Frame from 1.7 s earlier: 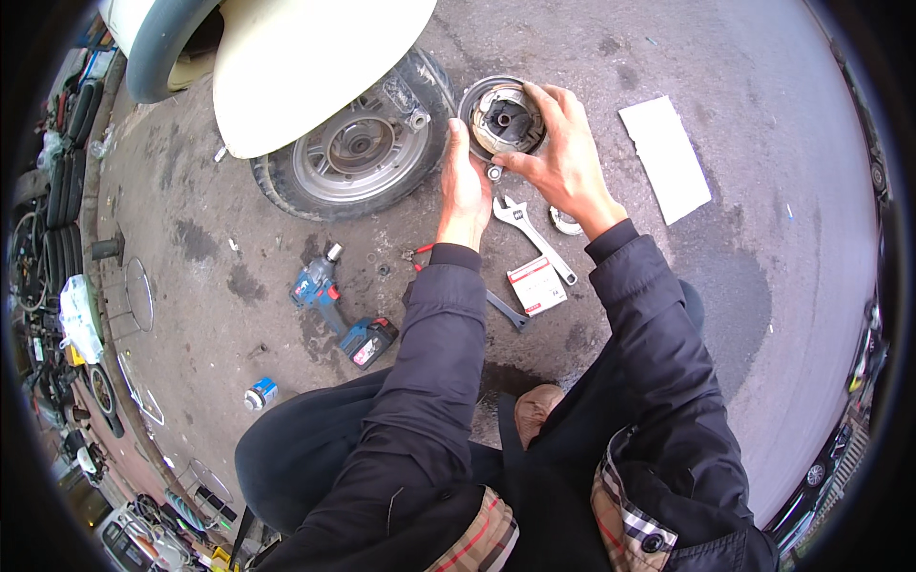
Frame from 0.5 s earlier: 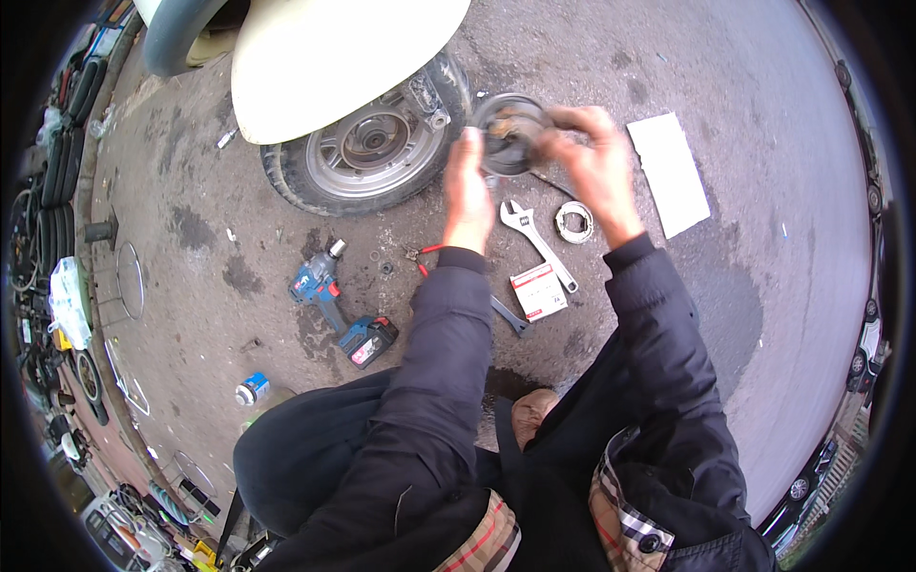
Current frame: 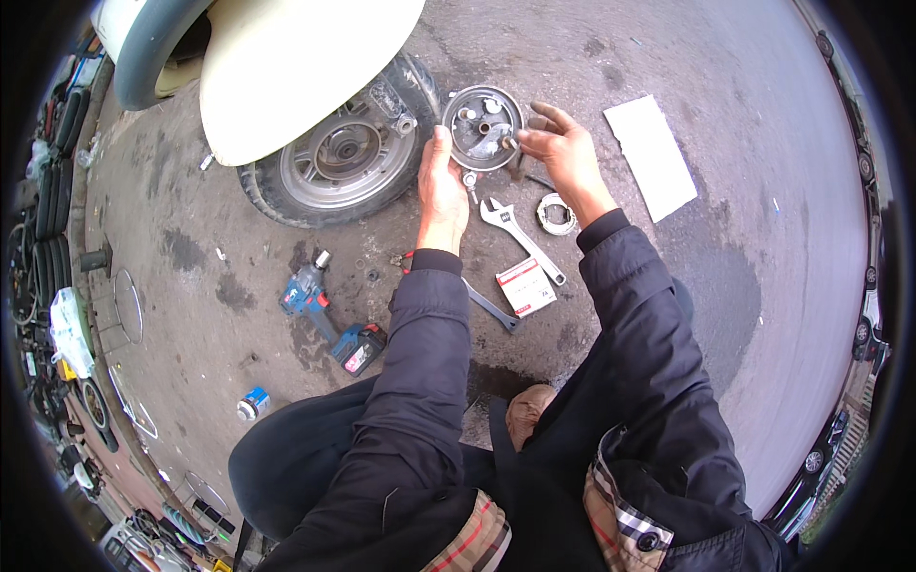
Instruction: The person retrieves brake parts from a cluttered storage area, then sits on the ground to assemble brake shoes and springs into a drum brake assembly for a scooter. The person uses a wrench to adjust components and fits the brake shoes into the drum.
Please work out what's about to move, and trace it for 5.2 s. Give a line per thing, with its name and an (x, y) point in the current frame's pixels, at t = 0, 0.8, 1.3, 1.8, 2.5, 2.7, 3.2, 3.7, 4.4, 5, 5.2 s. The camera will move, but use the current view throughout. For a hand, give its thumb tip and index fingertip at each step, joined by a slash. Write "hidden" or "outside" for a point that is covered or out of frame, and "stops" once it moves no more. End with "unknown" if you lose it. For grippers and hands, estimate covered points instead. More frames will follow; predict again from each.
round metal brake backing plate: (482, 127) (494, 115) (510, 109) (519, 126) (515, 133) stops
worn dark brake shoes: (521, 157) (507, 199) (526, 202) stops
left hand: (433, 129)/(457, 122) (450, 119)/(484, 118) (529, 161)/(471, 119) (552, 165)/(471, 93) (551, 162)/(487, 91) (546, 161)/(486, 94) stops
right hand: (522, 132)/(533, 108) (527, 187)/(513, 186) (556, 158)/(546, 187) (554, 162)/(552, 201) (554, 160)/(549, 199) (542, 161)/(551, 186) (536, 190)/(544, 160) (540, 180)/(548, 151) (540, 170)/(552, 145) (550, 165)/(558, 146) (546, 170)/(553, 151)

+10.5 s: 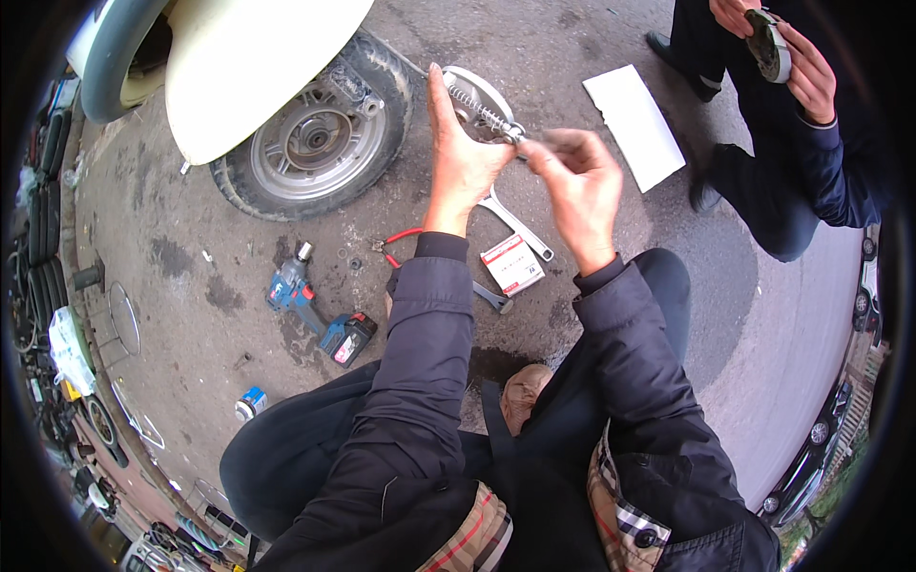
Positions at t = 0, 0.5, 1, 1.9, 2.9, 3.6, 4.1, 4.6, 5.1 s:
round metal brake backing plate: (477, 100) (477, 100) (479, 111) (494, 106) (483, 117) (476, 124) (467, 128) (428, 154) (456, 144)
left hand: (512, 142)/(428, 70) (512, 144)/(428, 75) (458, 78)/(475, 88) (436, 96)/(480, 79) (423, 103)/(474, 100) (434, 97)/(466, 99) (421, 88)/(461, 95) (398, 97)/(430, 117) (416, 90)/(452, 107)
right hand: (531, 148)/(541, 138) (507, 147)/(515, 136) (497, 182)/(508, 160) (553, 143)/(559, 131) (506, 156)/(528, 151) (498, 156)/(515, 157) (528, 187)/(539, 170) (532, 173)/(543, 150) (536, 158)/(549, 135)

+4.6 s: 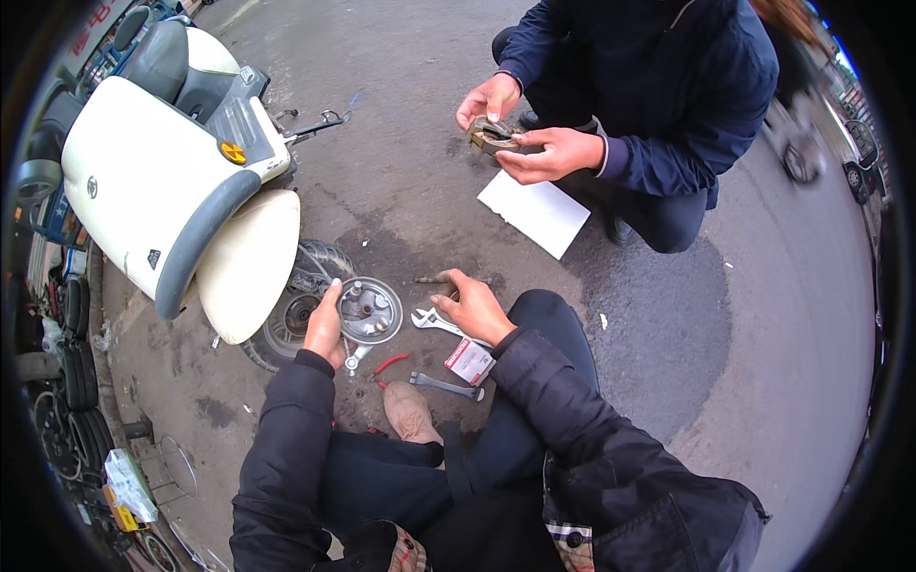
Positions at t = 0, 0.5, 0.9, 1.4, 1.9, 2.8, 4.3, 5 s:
round metal brake backing plate: (366, 310) (381, 298) (389, 281) (386, 285) (383, 288) (368, 312) (365, 313) (360, 311)
new pale brake shoes with springs: (488, 139) (488, 139) (488, 139) (477, 173) (462, 208) (380, 286) (389, 302) (382, 312)
left hand: (336, 282)/(360, 286) (345, 273)/(372, 275) (353, 259)/(382, 262) (360, 270)/(378, 269) (361, 282)/(374, 277) (342, 298)/(357, 296) (343, 309)/(350, 293) (347, 320)/(329, 283)
right hand: (435, 299)/(442, 278) (439, 285)/(447, 263) (453, 203)/(467, 191) (490, 192)/(485, 186) (485, 220)/(480, 204) (417, 284)/(414, 268) (430, 299)/(422, 279) (413, 298)/(404, 276)

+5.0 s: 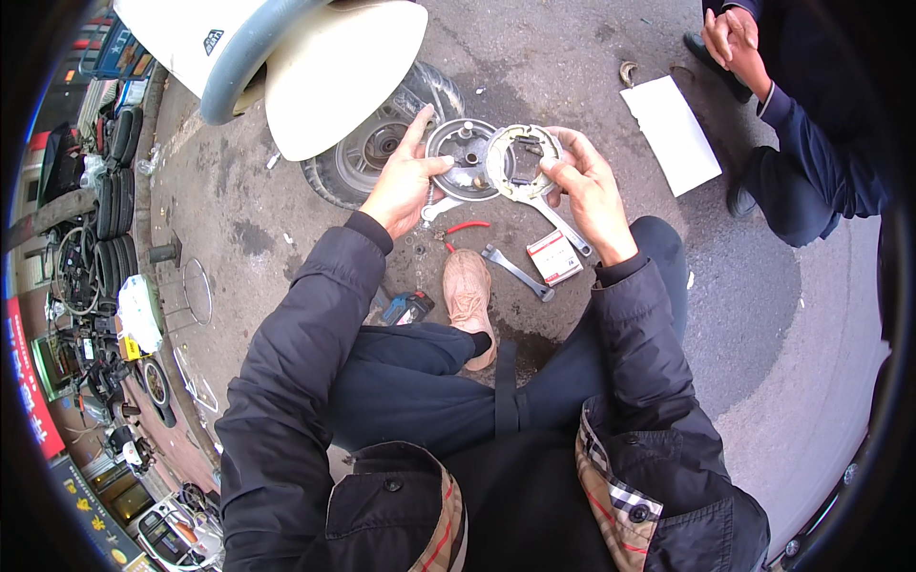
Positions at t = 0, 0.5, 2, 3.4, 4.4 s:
round metal brake backing plate: (467, 157) (462, 165) (483, 158) (486, 157) (481, 163)
new pale brake shoes with springs: (524, 162) (496, 154) (489, 154) (497, 154) (491, 160)
left hand: (449, 162)/(437, 115) (446, 161)/(462, 131) (474, 135)/(468, 142) (494, 142)/(482, 153) (482, 157)/(471, 161)
right hand: (545, 163)/(539, 135) (520, 149)/(507, 130) (496, 151)/(511, 142) (511, 161)/(509, 144) (502, 168)/(515, 156)

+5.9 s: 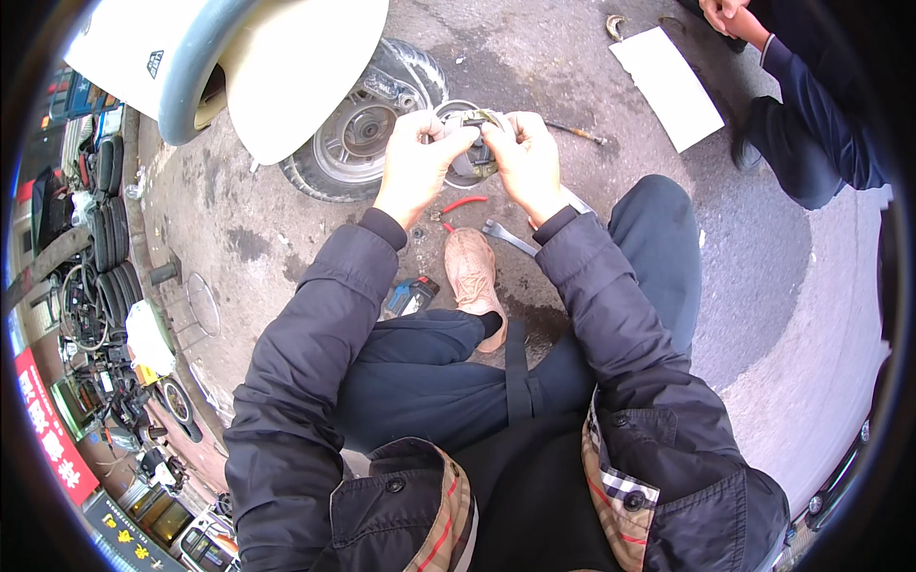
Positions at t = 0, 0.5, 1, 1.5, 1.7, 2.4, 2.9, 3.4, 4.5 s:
left hand: (471, 133)/(442, 148) (471, 137)/(447, 145) (461, 132)/(449, 139) (461, 131)/(449, 121) (463, 131)/(447, 131) (457, 138)/(456, 118) (427, 124)/(387, 76) (457, 128)/(440, 110) (449, 117)/(447, 115)
right hand: (483, 131)/(497, 130) (487, 129)/(508, 110) (491, 124)/(498, 100) (491, 123)/(492, 106) (488, 122)/(491, 108) (489, 122)/(484, 111) (495, 114)/(493, 104) (482, 109)/(482, 106) (460, 112)/(460, 113)

